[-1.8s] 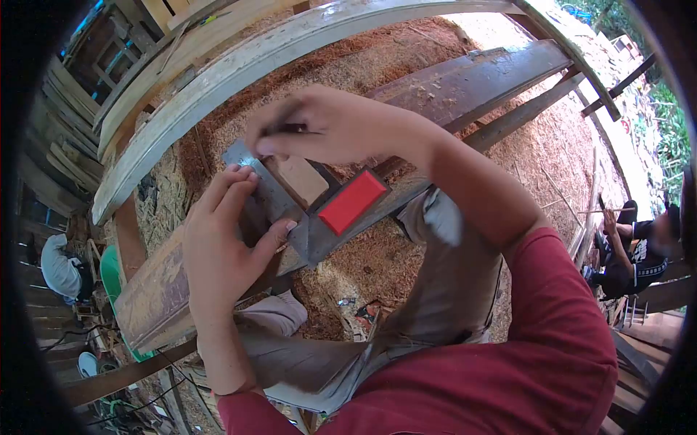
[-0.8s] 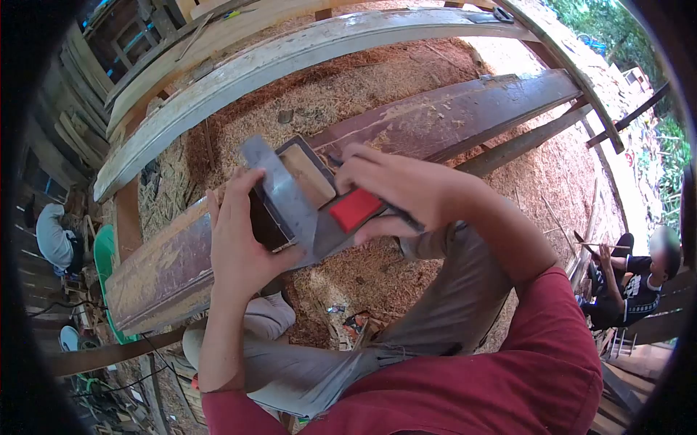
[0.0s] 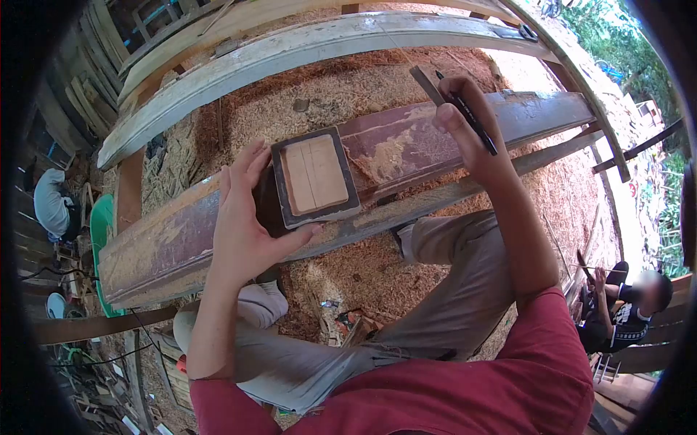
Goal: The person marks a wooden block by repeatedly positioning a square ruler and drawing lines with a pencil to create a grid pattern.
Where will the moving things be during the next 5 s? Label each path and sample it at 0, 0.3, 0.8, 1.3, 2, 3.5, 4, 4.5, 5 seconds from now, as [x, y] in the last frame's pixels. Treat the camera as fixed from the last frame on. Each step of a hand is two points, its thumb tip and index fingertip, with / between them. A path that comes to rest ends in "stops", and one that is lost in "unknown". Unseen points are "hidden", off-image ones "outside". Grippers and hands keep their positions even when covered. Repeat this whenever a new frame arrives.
metal try square with red handle: [427, 87] [416, 88] [415, 82] [377, 127] [350, 169] [378, 142] [335, 192] [310, 210] [305, 214]
black pencil: [467, 114] [462, 116] [457, 111] [434, 129] [412, 155] [440, 137] [397, 171] [374, 186] [371, 185]
wooden block with dark rim: [314, 176] [309, 172] [309, 163] [308, 164] [302, 169] [307, 171] [303, 173] [311, 166] [310, 166]
left hand: [315, 235]/[261, 145] [334, 245]/[238, 147] [306, 226]/[249, 131] [285, 218]/[248, 141] [282, 223]/[237, 137] [286, 229]/[239, 177] [285, 224]/[245, 165] [261, 200]/[242, 168] [267, 206]/[258, 177]
right hand: [433, 105]/[439, 93] [425, 108]/[435, 95] [427, 105]/[431, 93] [398, 156]/[408, 111] [382, 204]/[383, 142] [400, 175]/[408, 118] [372, 216]/[365, 161] [357, 233]/[340, 179] [353, 235]/[336, 182]

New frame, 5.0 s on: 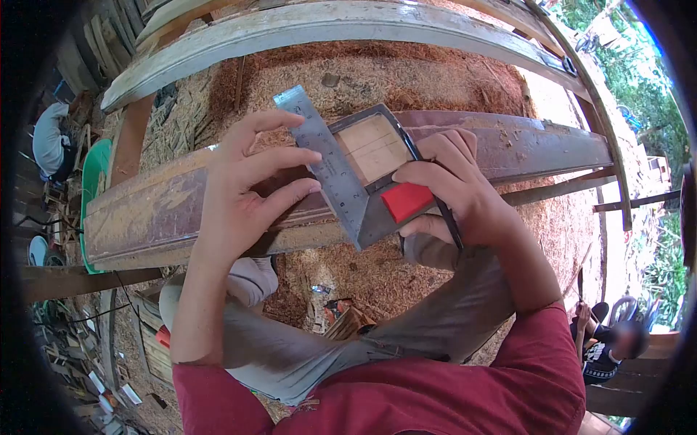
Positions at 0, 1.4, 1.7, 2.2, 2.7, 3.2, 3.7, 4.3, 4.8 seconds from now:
black pencil: [436, 191] [434, 183] [433, 183] [435, 184] [433, 183] [464, 149] [389, 78] [334, 79] [331, 76]
left hand: [308, 188]/[308, 153] [303, 166]/[305, 146] [289, 151]/[298, 145] [278, 144]/[299, 136] [294, 169]/[306, 141] [329, 198]/[320, 154] stops
right hand: [402, 238]/[400, 179] [406, 236]/[396, 178] [405, 238]/[395, 179] [405, 236]/[396, 180] [406, 235]/[395, 181] [435, 169]/[415, 134] [362, 113]/[361, 106] [329, 120]/[344, 107] [326, 118]/[344, 106]

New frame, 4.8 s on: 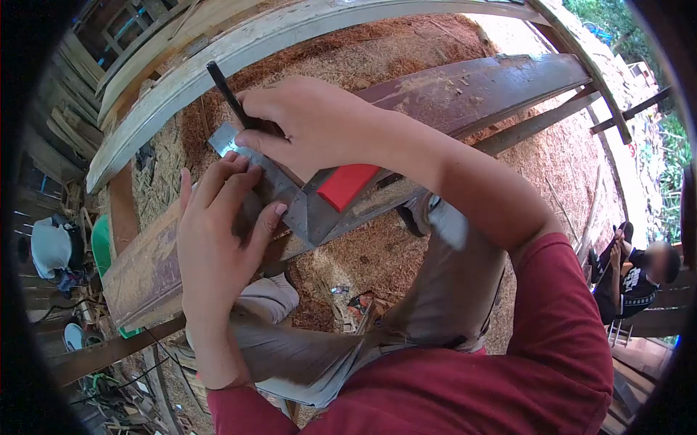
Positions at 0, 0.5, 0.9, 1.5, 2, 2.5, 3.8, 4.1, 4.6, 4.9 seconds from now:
black pencil: [234, 105] [232, 109] [231, 109] [231, 112] [238, 119] [253, 132] [235, 114] [234, 121] [257, 138] [234, 117]
right hand: [241, 143]/[259, 125] [238, 146]/[253, 126] [239, 149]/[252, 123] [239, 149]/[254, 129] [246, 161]/[264, 142] [264, 173]/[275, 153] [246, 154]/[263, 140] [241, 156]/[256, 138] [279, 187]/[280, 165] [242, 151]/[260, 136]

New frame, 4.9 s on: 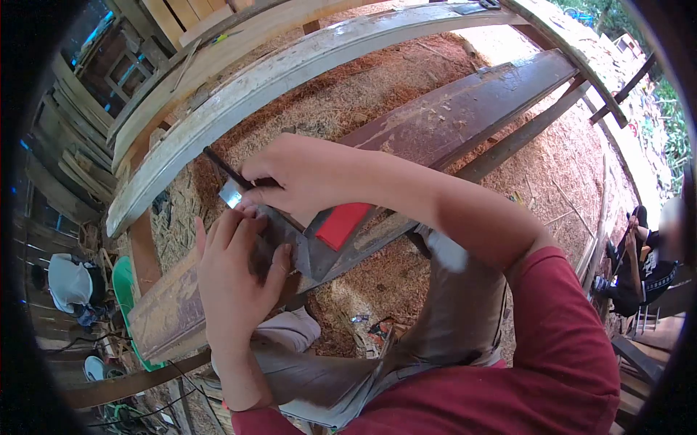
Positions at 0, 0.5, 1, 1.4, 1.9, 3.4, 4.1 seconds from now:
metal try square with red handle: [303, 241] [308, 252] [304, 243] [303, 247] [302, 250] [364, 127] [336, 178]
black pencil: [236, 176] [260, 208] [228, 179] [340, 213] [340, 228] [432, 143] [407, 178]
wooden block with dark rim: [298, 223] [298, 223] [298, 223] [298, 223] [289, 206] [287, 214] [288, 217]
left hand: [281, 251]/[259, 223] [273, 253]/[258, 229] [261, 247]/[257, 225] [253, 252]/[260, 221] [297, 272]/[261, 215] [299, 254]/[233, 172] [312, 268]/[241, 193]
right hand: [247, 205]/[261, 190] [280, 238]/[288, 219] [241, 209]/[257, 186] [323, 245]/[306, 218] [341, 268]/[312, 233] [388, 137]/[373, 128] [360, 197]/[350, 168]

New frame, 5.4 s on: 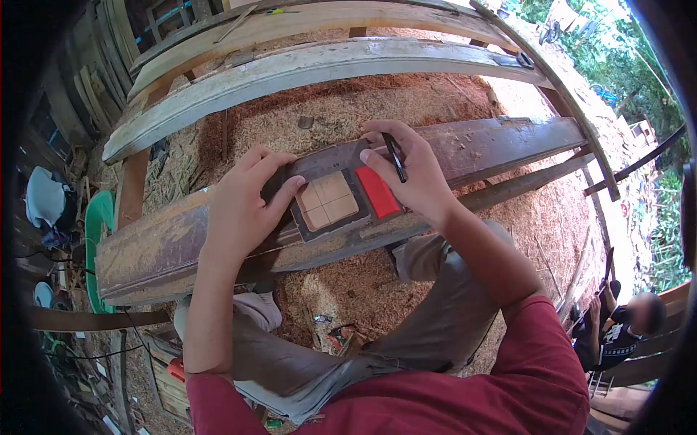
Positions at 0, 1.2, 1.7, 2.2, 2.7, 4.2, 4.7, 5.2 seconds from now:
metal try square with red handle: [348, 159] [344, 156] [343, 153] [337, 155] [328, 157] [311, 161] [339, 169] [343, 163]
black pencil: [394, 156] [387, 150] [402, 142] [388, 116] [316, 137] [283, 141] [315, 127] [328, 122]
left hand: [293, 181]/[286, 162] [297, 169]/[295, 155] [293, 172]/[296, 158] stops
right hand: [364, 155]/[367, 130] [359, 151]/[360, 128] [374, 137]/[372, 115] [360, 129]/[356, 126] [295, 169]/[307, 154] [276, 174]/[292, 158] [304, 158]/[322, 143] [320, 151]/[337, 138]

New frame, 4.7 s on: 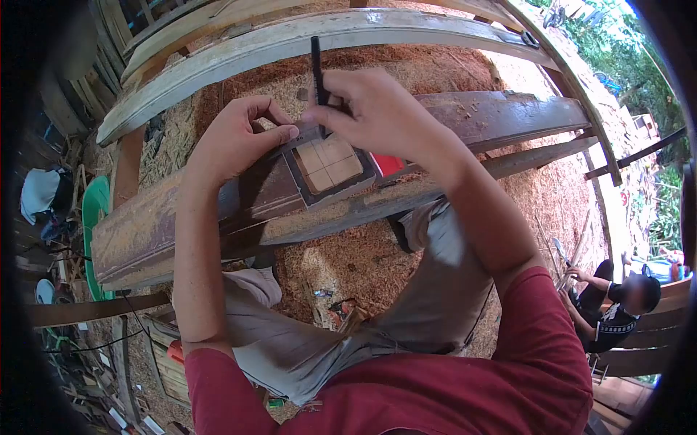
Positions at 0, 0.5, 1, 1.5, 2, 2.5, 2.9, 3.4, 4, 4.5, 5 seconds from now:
metal try square with red handle: [343, 132] [347, 126] [308, 123] [322, 128] [330, 130] [305, 126] [317, 134] [337, 125] [347, 118] [345, 118] [390, 68]
black pencil: [319, 87] [333, 81] [281, 102] [325, 84] [319, 87] [271, 106] [306, 90] [340, 82] [392, 108] [385, 106] [440, 73]
left hand: [295, 132]/[282, 132] [292, 133]/[281, 133] [288, 130]/[277, 131] [293, 134]/[283, 131] [293, 134]/[283, 131] [284, 137]/[284, 122] [293, 132]/[283, 130] [293, 133]/[283, 130] [292, 137]/[284, 129] [339, 200]/[292, 128] [328, 204]/[267, 82]
right hand: [308, 118]/[326, 103] [324, 110]/[341, 98] [277, 134]/[292, 118] [313, 115]/[325, 101] [313, 115]/[327, 101] [272, 138]/[287, 123] [300, 121]/[311, 106] [327, 111]/[339, 99] [358, 109]/[377, 101] [350, 109]/[370, 101] [406, 55]/[413, 68]

